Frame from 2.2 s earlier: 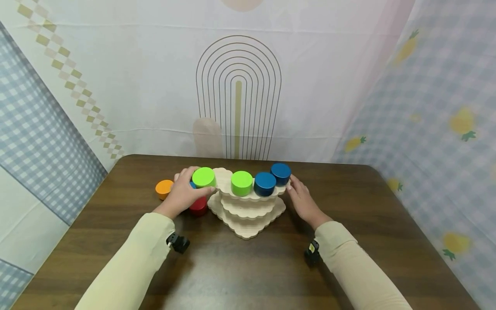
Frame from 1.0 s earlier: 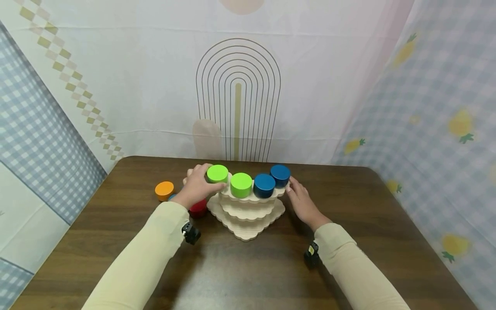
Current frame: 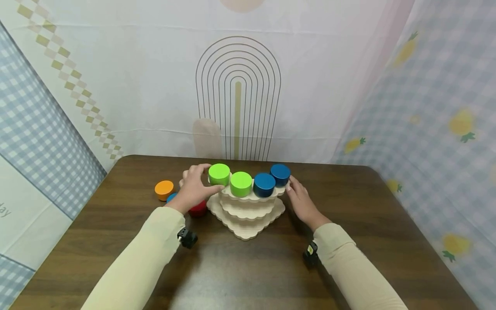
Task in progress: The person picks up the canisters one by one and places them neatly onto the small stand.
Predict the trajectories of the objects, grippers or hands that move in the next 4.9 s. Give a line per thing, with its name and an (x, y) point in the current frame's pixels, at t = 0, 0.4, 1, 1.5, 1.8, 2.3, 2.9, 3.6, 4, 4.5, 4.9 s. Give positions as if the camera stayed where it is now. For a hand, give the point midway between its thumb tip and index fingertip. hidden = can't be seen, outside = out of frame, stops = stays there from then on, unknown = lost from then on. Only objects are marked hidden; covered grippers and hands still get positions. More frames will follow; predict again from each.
left hand: (219, 176) (201, 173) (177, 170) (165, 177) (160, 181) (160, 187) (163, 191) (167, 190) (164, 190) (160, 187) (167, 182)

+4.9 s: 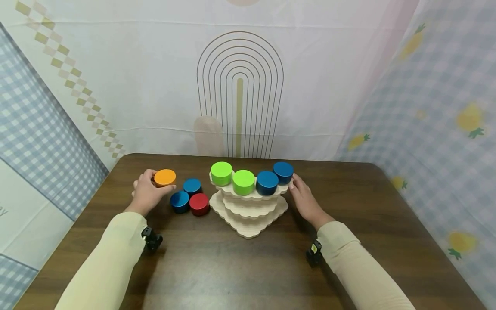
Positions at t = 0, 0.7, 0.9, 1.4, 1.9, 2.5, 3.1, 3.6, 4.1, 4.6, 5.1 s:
orange round canister: (165, 179) (184, 186) (192, 190) (208, 199) (218, 201) (226, 200) (229, 198) stops
left hand: (169, 181) (188, 188) (196, 191) (212, 201) (223, 203) (229, 199) (234, 199) (227, 199) (201, 193) (183, 189) (181, 194)

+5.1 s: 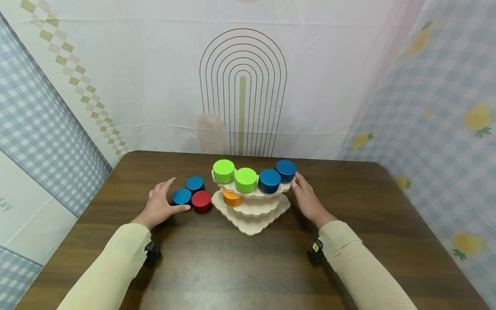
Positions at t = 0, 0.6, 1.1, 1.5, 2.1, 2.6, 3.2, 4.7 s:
metallic blue round canister: (182, 198) (182, 198) (183, 199) (182, 198) (182, 189) (190, 187) (209, 196) (257, 214)
left hand: (184, 191) (186, 196) (189, 198) (187, 197) (188, 188) (195, 186) (216, 195) (262, 213)

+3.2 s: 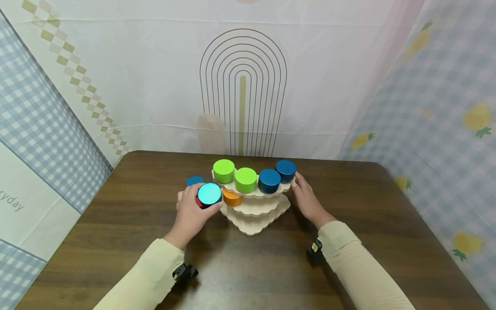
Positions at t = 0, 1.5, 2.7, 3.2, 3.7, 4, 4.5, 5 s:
metallic blue round canister: (209, 195) (256, 214) (259, 211) (260, 208) (260, 204) stops
left hand: (216, 195) (262, 213) (263, 210) (264, 209) (261, 207) (261, 207) (259, 206) (249, 210)

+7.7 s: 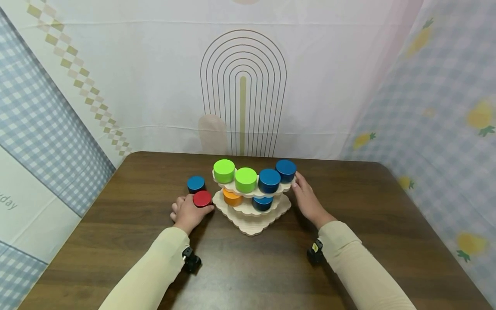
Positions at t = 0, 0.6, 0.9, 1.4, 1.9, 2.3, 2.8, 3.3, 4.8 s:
red round canister: (202, 200) (203, 200) (206, 201) (212, 203) (218, 202) (221, 202) (223, 203) stops
left hand: (206, 202) (207, 203) (210, 203) (215, 204) (223, 204) (226, 204) (229, 204) (226, 204) (198, 179)

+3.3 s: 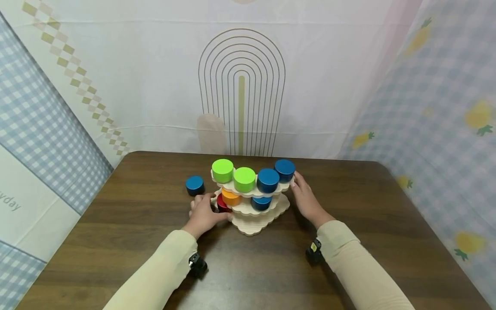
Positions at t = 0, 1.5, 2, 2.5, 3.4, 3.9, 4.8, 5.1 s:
metallic blue round canister: (195, 185) (195, 185) (194, 184) (195, 184) (193, 184) (196, 186) (210, 204) (216, 210)
left hand: (225, 204) (196, 178) (196, 181) (199, 184) (197, 183) (201, 186) (214, 203) (221, 210)

